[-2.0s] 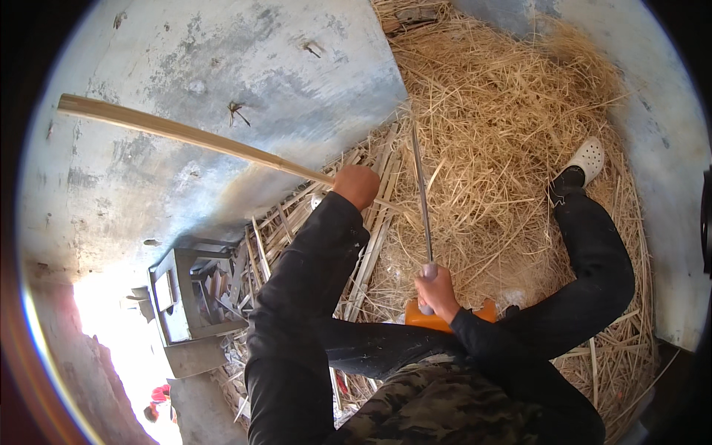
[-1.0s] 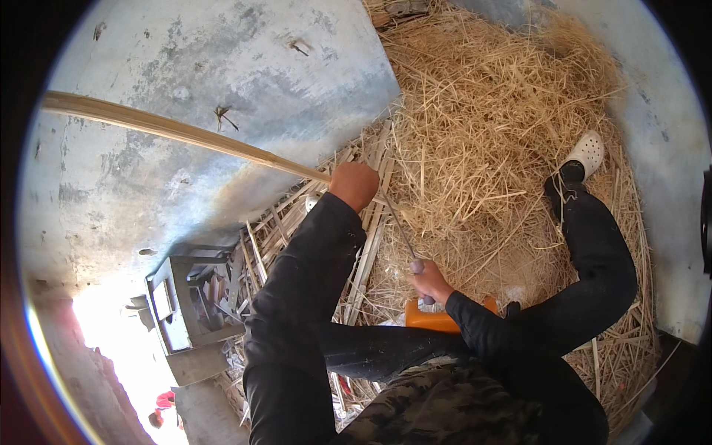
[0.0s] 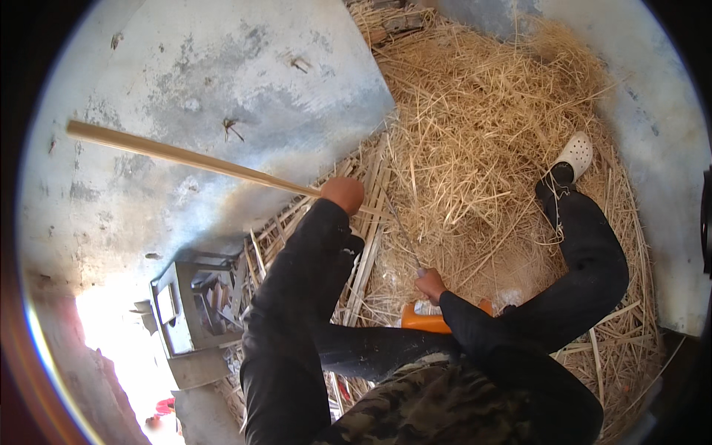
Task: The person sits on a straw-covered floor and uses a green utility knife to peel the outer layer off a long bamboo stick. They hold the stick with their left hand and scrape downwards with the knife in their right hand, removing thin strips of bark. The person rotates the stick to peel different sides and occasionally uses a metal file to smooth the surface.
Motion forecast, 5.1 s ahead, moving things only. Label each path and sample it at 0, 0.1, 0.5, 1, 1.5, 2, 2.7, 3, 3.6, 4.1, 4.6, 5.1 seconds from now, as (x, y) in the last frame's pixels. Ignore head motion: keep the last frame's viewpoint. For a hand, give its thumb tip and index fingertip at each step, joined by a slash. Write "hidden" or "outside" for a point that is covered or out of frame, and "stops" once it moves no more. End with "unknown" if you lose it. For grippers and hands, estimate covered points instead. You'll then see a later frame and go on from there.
long bamboo stick: (258, 177) (255, 176) (252, 171) (254, 178) (247, 187) (253, 152) (258, 159) (257, 163) (253, 169) (249, 171) (238, 97) (252, 177)
long metal knife with pale handle: (405, 236) (402, 237) (403, 243) (427, 246) (426, 241) (386, 254) (393, 247) (404, 247) (392, 243) (408, 241) (416, 246) (427, 223)
left hand: (349, 201)/(349, 197) (344, 200)/(344, 196) (347, 198)/(345, 198) (348, 201)/(347, 201) (305, 204)/(301, 207) (318, 187)/(314, 192) (311, 182)/(306, 187) (308, 186)/(304, 189) (315, 192)/(308, 196) (315, 191)/(306, 181) (234, 107)/(235, 93) (174, 159)/(214, 167)
right hand: (413, 276)/(415, 279) (410, 274)/(413, 278) (415, 281)/(414, 277) (438, 273)/(438, 279) (436, 275)/(441, 278) (386, 283)/(388, 285) (398, 277)/(400, 280) (407, 280)/(409, 284) (403, 277)/(409, 280) (420, 278)/(424, 282) (424, 276)/(425, 274) (453, 251)/(456, 243)

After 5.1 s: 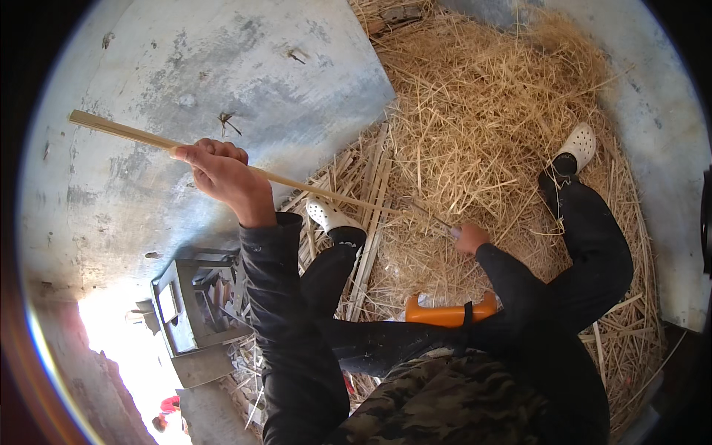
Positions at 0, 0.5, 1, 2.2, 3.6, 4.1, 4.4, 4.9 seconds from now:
long bamboo stick: (254, 171) (254, 170) (260, 162) (258, 176) (254, 190) (262, 203) (254, 207) (263, 188)
long metal knife with pale handle: (432, 216) (364, 220) (384, 224) (425, 243) (416, 246) (422, 237) (389, 235) (377, 214)
left hand: (172, 155)/(214, 163) (171, 158)/(214, 160) (175, 146)/(217, 154) (188, 163)/(220, 173) (179, 183)/(214, 185) (175, 212)/(216, 205) (179, 215)/(224, 214) (198, 196)/(237, 194)
right hand: (457, 244)/(460, 236) (402, 271)/(404, 270) (416, 272)/(418, 273) (432, 272)/(429, 273) (419, 272)/(422, 277) (426, 266)/(427, 270) (405, 266)/(409, 268) (405, 265)/(409, 263)

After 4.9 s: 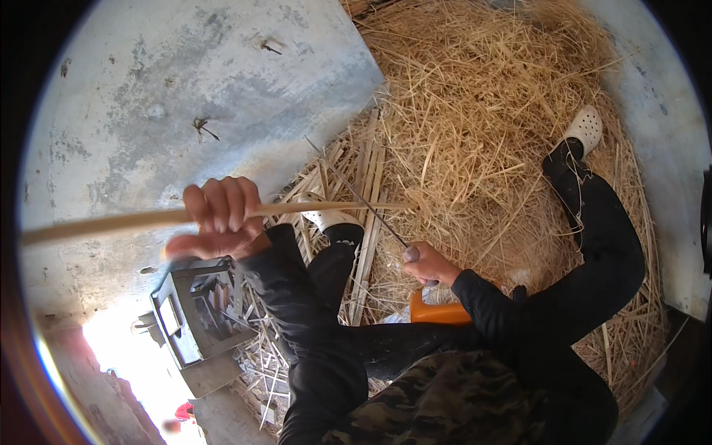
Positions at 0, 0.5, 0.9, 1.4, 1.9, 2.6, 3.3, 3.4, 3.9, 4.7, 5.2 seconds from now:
long bamboo stick: (239, 212) (239, 204) (241, 208) (241, 209) (236, 217) (245, 217) (236, 209) (237, 223) (198, 268) (261, 266) (353, 233)
long metal knife with pale handle: (374, 211) (391, 218) (418, 234) (424, 233) (428, 227) (384, 241) (432, 236) (437, 233) (462, 245) hidden hidden
left hand: (166, 236)/(211, 224) (191, 219)/(236, 206) (189, 224)/(230, 215) (188, 226)/(230, 216) (189, 231)/(228, 220) (196, 236)/(240, 223) (230, 218)/(267, 209) (208, 235)/(246, 224) (140, 365)/(146, 346) (212, 315)/(220, 298) (269, 258)/(285, 239)
right hand: (408, 264)/(411, 262) (415, 267)/(422, 271) (425, 265)/(424, 267) (427, 266)/(433, 266) (440, 263)/(440, 260) (396, 271)/(401, 272) (441, 269)/(442, 266) (453, 266)/(454, 263) (502, 264)/(502, 257) (630, 291)/(636, 285) (548, 317)/(552, 317)

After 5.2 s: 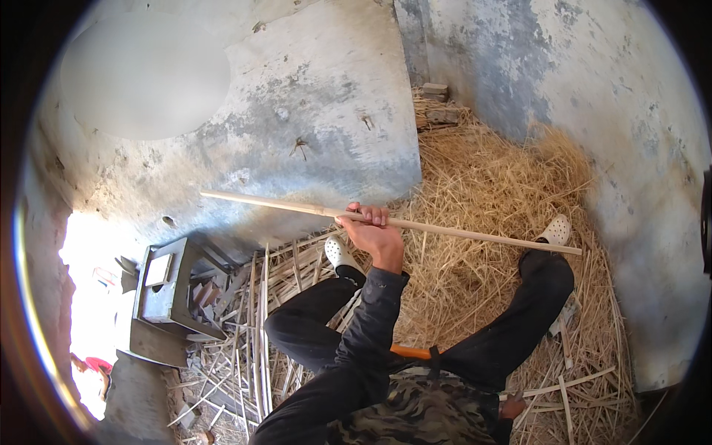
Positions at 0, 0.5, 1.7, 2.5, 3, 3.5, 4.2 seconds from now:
long bamboo stick: (392, 221) (336, 161) (422, 261) (280, 250) (300, 221) (305, 228) (332, 212)
long metal knife with pale handle: hidden hidden (462, 179) (448, 202) (377, 257) (376, 283) (384, 275)
left hand: (335, 219)/(355, 208) (245, 115)/(252, 97) (421, 270)/(428, 271) (229, 271)/(227, 272) (318, 227)/(304, 226) (313, 236)/(297, 234) (333, 219)/(324, 216)
right hand: (510, 396)/(514, 398) (521, 385)/(514, 390) (437, 233)/(442, 241) (439, 243)/(442, 249) (382, 307)/(386, 307) (375, 307)/(376, 304) (383, 295)/(382, 294)

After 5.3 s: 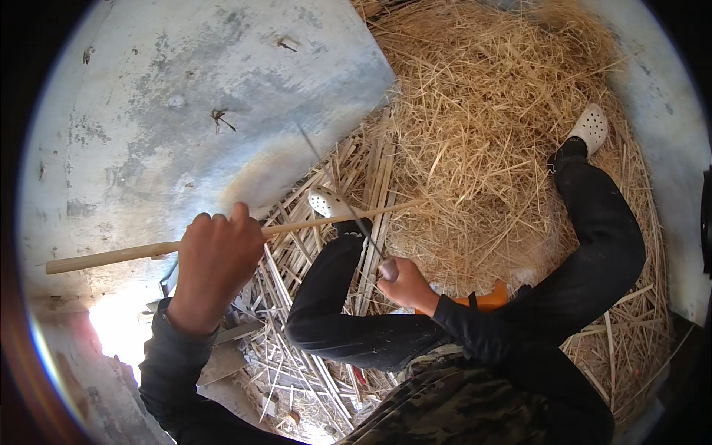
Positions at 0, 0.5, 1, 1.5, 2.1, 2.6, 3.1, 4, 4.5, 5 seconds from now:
long bamboo stick: (256, 233) (252, 229) (250, 222) (251, 233) (257, 234) (276, 252) (274, 244) (267, 241) (269, 250) (270, 240)
long metal knife with pale handle: (354, 214) (374, 236) (369, 231) (372, 234) (430, 226) (313, 226) (327, 216) (416, 230) (400, 229) (419, 229)
left hand: (249, 234)/(239, 246) (256, 233)/(232, 243) (251, 225)/(230, 235) (255, 239)/(234, 248) (250, 240)/(233, 249) (266, 258)/(247, 262) (264, 248)/(249, 259) (263, 244)/(247, 253) (259, 248)/(251, 255) (266, 238)/(253, 241)
right hand: (383, 277)/(383, 270) (383, 275)/(383, 271) (381, 265)/(381, 263) (385, 266)/(387, 266) (432, 256)/(433, 254) (374, 288)/(368, 281) (376, 282)/(376, 276) (420, 259)/(423, 257) (405, 265)/(408, 267) (423, 256)/(427, 257)

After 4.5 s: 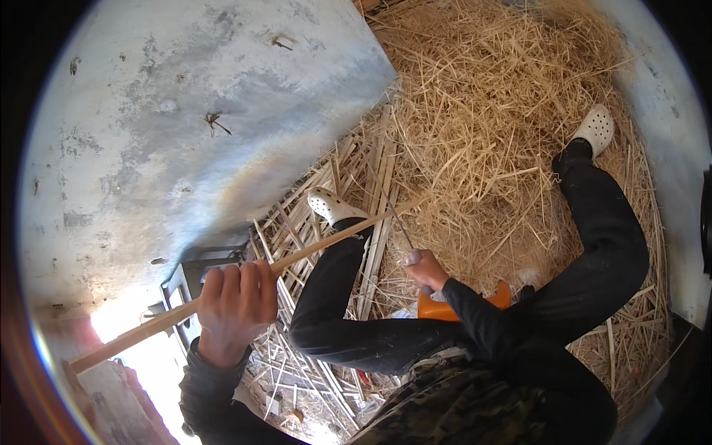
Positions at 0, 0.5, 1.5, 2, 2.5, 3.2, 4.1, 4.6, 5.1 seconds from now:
long bamboo stick: (269, 268) (270, 258) (269, 268) (270, 260) (261, 257) (269, 205) (328, 78) (428, 136) (511, 159)
long metal knife with pale handle: (403, 231) (423, 230) (422, 228) (438, 216) (446, 227) (456, 243) (594, 307) (591, 302) (591, 302)
left hand: (259, 267)/(250, 274) (265, 256)/(252, 260) (264, 265)/(253, 267) (253, 260)/(250, 260) (251, 265)/(239, 262) (225, 317)/(211, 317) (326, 286)/(330, 286) (409, 290)/(409, 276) (454, 292)/(465, 262)
right hand: (408, 268)/(411, 269) (426, 257)/(430, 259) (423, 260)/(423, 261) (446, 257)/(446, 256) (454, 261)/(455, 255) (498, 269)/(503, 261) (563, 332)/(569, 334) (538, 303)/(545, 298) (520, 282)/(527, 278)

